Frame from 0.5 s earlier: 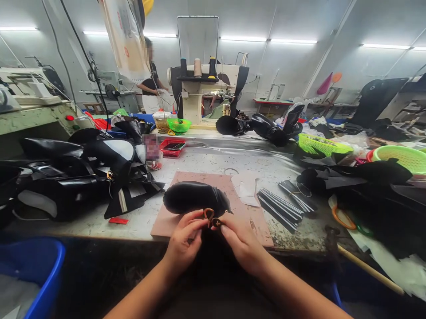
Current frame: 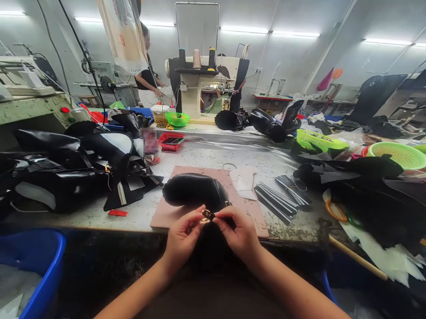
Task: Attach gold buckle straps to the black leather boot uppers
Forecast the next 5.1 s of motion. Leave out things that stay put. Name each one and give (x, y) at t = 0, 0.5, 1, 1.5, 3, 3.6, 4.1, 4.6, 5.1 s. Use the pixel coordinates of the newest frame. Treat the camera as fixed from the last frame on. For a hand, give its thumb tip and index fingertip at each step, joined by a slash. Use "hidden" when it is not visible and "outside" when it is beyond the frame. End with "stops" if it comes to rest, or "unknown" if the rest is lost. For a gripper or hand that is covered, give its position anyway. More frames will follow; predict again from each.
black leather boot upper with gold buckle strap: (203, 206) (196, 212) (197, 211) (198, 207) (216, 217) (207, 208) stops
left hand: (205, 223)/(205, 218) (174, 203)/(168, 207) (180, 217)/(186, 210) (200, 224)/(206, 213) (223, 260)/(230, 261) (215, 245)/(210, 244) (219, 236)/(215, 235) (219, 235)/(209, 235) (220, 234)/(210, 224)
right hand: (216, 217)/(213, 218) (206, 218)/(202, 213) (202, 216)/(200, 214) (208, 222)/(203, 214) (271, 235)/(275, 238) (224, 245)/(211, 227) (227, 234)/(217, 230) (224, 243)/(219, 233) (224, 253)/(217, 259)

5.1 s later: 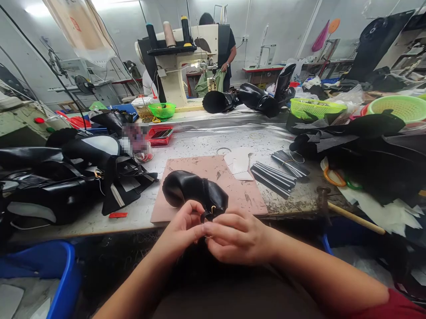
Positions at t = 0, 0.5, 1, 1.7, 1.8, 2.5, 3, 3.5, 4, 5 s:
black leather boot upper with gold buckle strap: (198, 198) (202, 197) (206, 195) (203, 194) (202, 195) (206, 198) (206, 197) (203, 195) (203, 196) (199, 192)
left hand: (210, 224)/(201, 215) (212, 227)/(210, 208) (225, 228)/(232, 219) (219, 225)/(226, 217) (217, 227)/(225, 218) (223, 217)/(221, 220) (224, 218)/(221, 221) (221, 218)/(220, 214) (223, 220)/(228, 214) (219, 219)/(209, 214)
right hand: (216, 241)/(210, 248) (240, 254)/(233, 258) (256, 225)/(250, 231) (224, 226)/(223, 219) (226, 224)/(223, 221) (250, 263)/(241, 257) (230, 227)/(234, 225) (230, 218)/(230, 217) (227, 220)/(226, 205) (222, 199)/(220, 196)

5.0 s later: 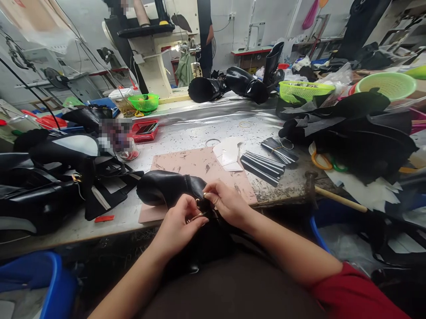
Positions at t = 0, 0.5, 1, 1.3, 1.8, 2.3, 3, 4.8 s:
black leather boot upper with gold buckle strap: (181, 191) (179, 191) (181, 191) (181, 191) (181, 191) (179, 190) (182, 191) (177, 208)
left hand: (204, 217)/(193, 213) (204, 216)/(192, 212) (203, 218)/(194, 213) (205, 219)/(196, 215) (204, 220)/(192, 220) (204, 220)/(192, 218) (204, 218)/(192, 214) (109, 291)/(144, 241)
right hand: (206, 196)/(204, 193) (201, 202)/(201, 204) (213, 218)/(209, 212) (211, 216)/(204, 206) (200, 214)/(202, 205) (201, 203)/(202, 204) (214, 216)/(216, 214) (197, 180)/(195, 177)

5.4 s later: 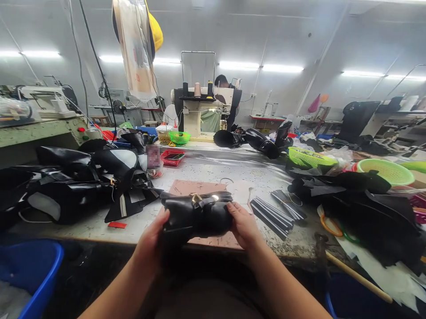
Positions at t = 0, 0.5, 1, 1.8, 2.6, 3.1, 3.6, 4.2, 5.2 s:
black leather boot upper with gold buckle strap: (196, 217) (190, 203) (204, 219) (201, 207) (203, 209) (203, 218) (208, 209) stops
narrow black reinforcement strip: hidden hidden hidden hidden hidden hidden (262, 202) (221, 210) (203, 234)
left hand: (173, 213)/(183, 213) (144, 185)/(182, 185) (176, 197)/(186, 195) (189, 196)/(183, 186) (177, 196)/(184, 195) unknown
right hand: (227, 201)/(223, 201) (220, 201)/(218, 193) unknown

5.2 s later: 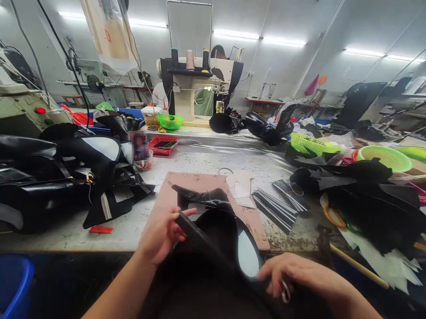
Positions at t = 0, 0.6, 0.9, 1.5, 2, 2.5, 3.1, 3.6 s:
black leather boot upper with gold buckle strap: (212, 226) (194, 226) (186, 238) (183, 245) (188, 242) (193, 238) (199, 232) (200, 231)
narrow black reinforcement strip: (206, 246) (162, 228) (159, 236) hidden hidden hidden hidden hidden
left hand: (182, 213)/(179, 214) (133, 222)/(128, 218) (150, 230)/(150, 226) (154, 235)/(161, 224) (159, 221)/(163, 224) (179, 226)/(179, 225) (197, 232)/(195, 237) (209, 232)/(205, 232)
right hand: (282, 256)/(278, 280) (210, 211)/(203, 217) (202, 241)/(201, 241) (198, 249)/(199, 250) (203, 248)/(199, 241) (207, 240)/(204, 230) (211, 238)/(210, 229) (217, 246)/(211, 226)

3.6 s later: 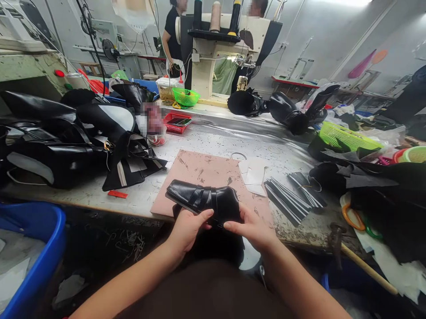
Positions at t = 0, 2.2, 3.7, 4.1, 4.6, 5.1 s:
matte black boot upper piece: hidden (378, 135) outside hidden outside (406, 189)
left hand: (217, 210)/(212, 209) (220, 153)/(213, 138) unknown
right hand: (224, 223)/(218, 205) (302, 169)/(298, 169) unknown

